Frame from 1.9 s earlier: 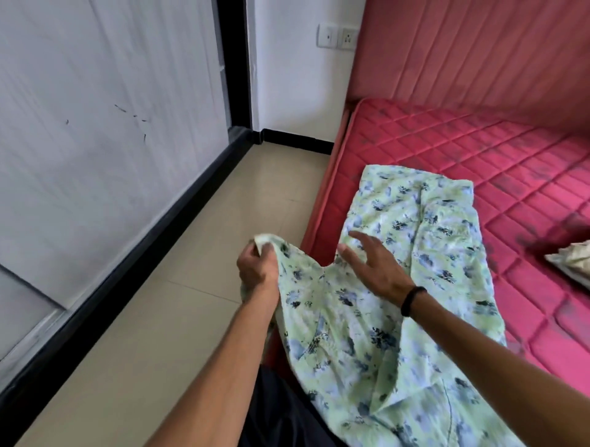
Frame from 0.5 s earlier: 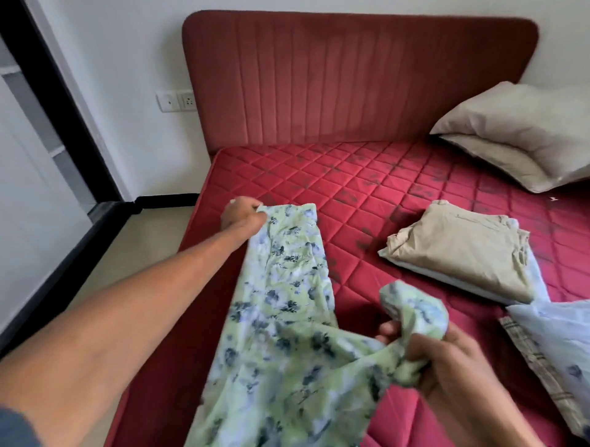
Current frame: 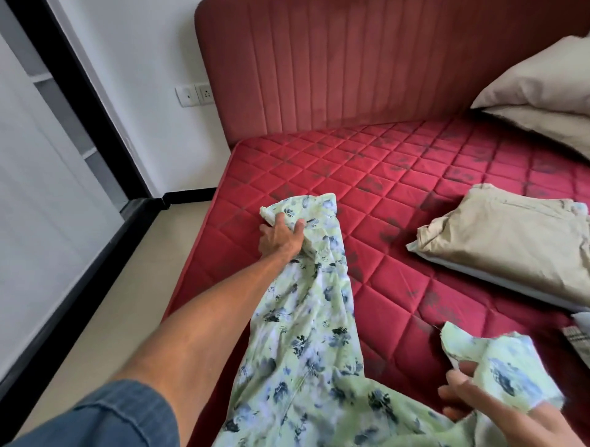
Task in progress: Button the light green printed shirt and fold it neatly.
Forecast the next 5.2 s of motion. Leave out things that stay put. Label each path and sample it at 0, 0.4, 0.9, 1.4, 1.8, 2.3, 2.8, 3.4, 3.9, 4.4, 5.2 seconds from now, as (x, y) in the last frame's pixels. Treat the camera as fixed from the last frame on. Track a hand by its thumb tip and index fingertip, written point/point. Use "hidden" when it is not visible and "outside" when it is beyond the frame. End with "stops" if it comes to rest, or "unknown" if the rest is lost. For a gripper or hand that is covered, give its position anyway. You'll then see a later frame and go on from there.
light green floral shirt: (295, 367) (298, 382) (303, 401) outside (309, 430) (327, 411) outside outside (303, 353) (304, 361) outside

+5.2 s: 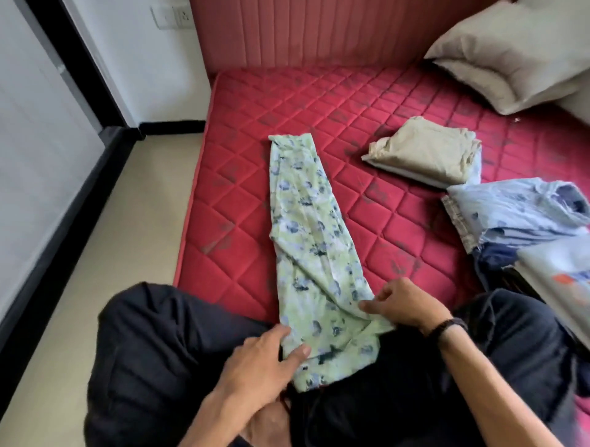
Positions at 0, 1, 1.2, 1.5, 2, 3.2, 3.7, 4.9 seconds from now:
light green floral shirt: (315, 258) (321, 251) (325, 252) (320, 242) (314, 219) (301, 208) (306, 216) (312, 242)
left hand: (311, 344)/(292, 322) (357, 320)/(357, 309) (344, 300)/(344, 298) (351, 294)/(352, 291) (321, 251)/(316, 265) (262, 113)/(262, 114) (275, 146)/(256, 148) (278, 228)/(292, 209)
right hand: (355, 307)/(378, 316) (375, 300)/(384, 298) (354, 333)/(345, 330) (331, 337)/(332, 324) (336, 261)/(338, 265) (292, 159)/(291, 151) (296, 150)/(306, 147) (342, 214)/(316, 206)

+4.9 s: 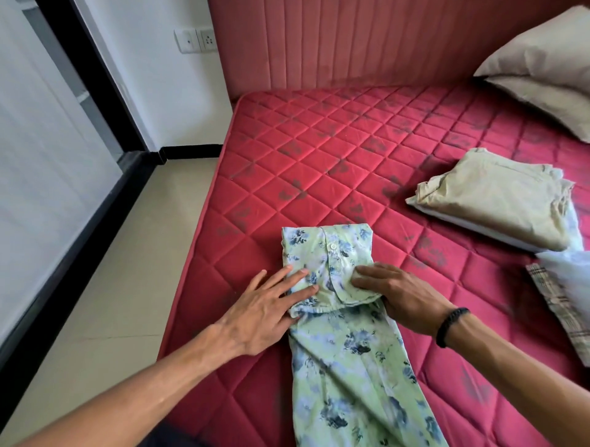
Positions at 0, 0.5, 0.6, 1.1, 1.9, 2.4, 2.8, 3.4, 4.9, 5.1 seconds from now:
light green floral shirt: (343, 332) (348, 373) (352, 379) (353, 372) (338, 272) (329, 291) (344, 366) (346, 367) outside outside
left hand: (296, 311)/(316, 282) outside/(331, 361) outside/(345, 392) outside (296, 229)/(311, 237) (316, 321)/(319, 335) (343, 436)/outside (342, 391)/(334, 373) outside outside/(582, 266)
right hand: (386, 291)/(350, 276) (454, 407)/(383, 355) (459, 437)/(385, 392) outside/(386, 446) (361, 243)/(369, 262) (366, 260)/(370, 272) (388, 308)/(386, 293) (353, 339)/(357, 320) outside outside

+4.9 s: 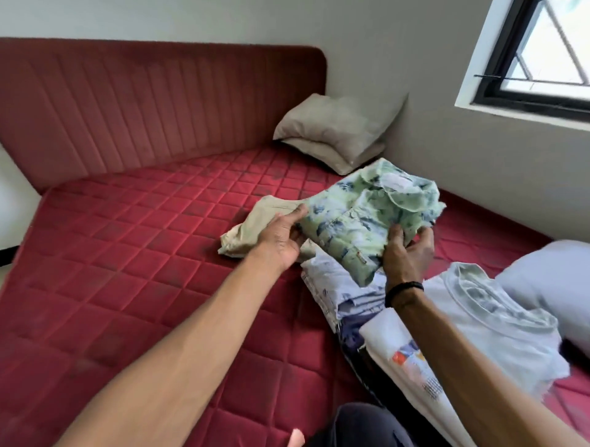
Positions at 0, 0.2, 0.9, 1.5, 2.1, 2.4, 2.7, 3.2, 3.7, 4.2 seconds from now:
light green floral shirt: (369, 217) (368, 264) (371, 260) (200, 264) (45, 292) (39, 289) stops
stack of folded blue and plaid shirts: (336, 286) (336, 286) (338, 316) (183, 335) (69, 347) (45, 346) stops
stack of folded trousers, khaki on top: (258, 226) (258, 226) (258, 226) (258, 226) (258, 226) (258, 226) (258, 226) (275, 231) (150, 320) (135, 330)
left hand: (311, 212)/(300, 210) (345, 262)/(317, 264) (339, 263)/(327, 275) (146, 287)/(149, 297) (2, 331)/outside (41, 288)/(21, 275) (187, 267)/(185, 266) (240, 239)/(234, 238) (84, 376)/(64, 374) (357, 324)/(339, 326)
right hand: (399, 228)/(403, 229) (380, 284)/(389, 285) (375, 268)/(386, 294) (192, 273)/(221, 278) (71, 299)/(88, 305) (139, 266)/(157, 264) (264, 231)/(282, 224) (290, 238)/(316, 243) (180, 325)/(222, 312) (450, 332)/(489, 313)

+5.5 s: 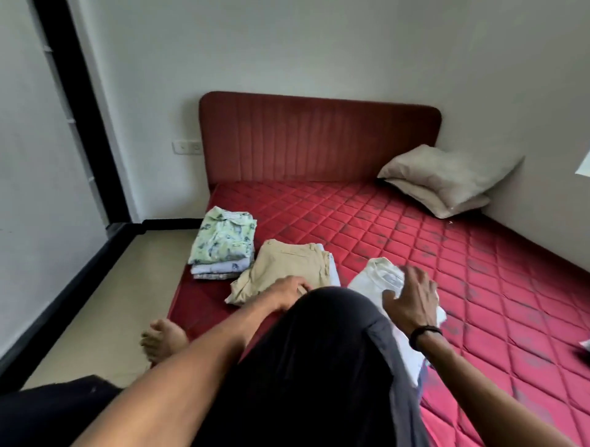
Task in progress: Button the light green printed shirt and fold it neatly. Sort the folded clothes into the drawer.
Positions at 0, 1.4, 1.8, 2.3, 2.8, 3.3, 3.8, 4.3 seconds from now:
left hand: (307, 300)/(309, 295) outside unknown
right hand: (390, 293)/(404, 269) outside unknown

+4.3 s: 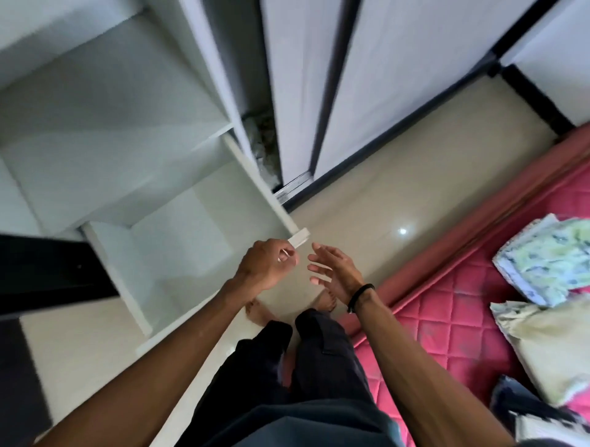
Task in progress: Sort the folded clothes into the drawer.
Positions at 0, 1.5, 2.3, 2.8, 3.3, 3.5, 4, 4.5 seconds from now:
light green floral shirt: (551, 258) (584, 253) (584, 236) (536, 158) (304, 187) (229, 222) (195, 227) (194, 231)
stack of folded blue and plaid shirts: (514, 275) (529, 232) (525, 264) (491, 220) (324, 264) (273, 275) (216, 270) (151, 235)
left hand: (297, 258)/(295, 258) (553, 256)/(520, 249) (579, 226)/(534, 238) (521, 160)/(487, 180) (293, 194)/(287, 205) (221, 227)/(227, 238) (185, 229)/(195, 241) (190, 247)/(175, 246)
right hand: (313, 248)/(313, 251) outside outside/(581, 245) (546, 156)/(523, 163) (312, 170)/(305, 175) (233, 204)/(237, 204) (196, 211)/(212, 216) (223, 222)/(234, 218)

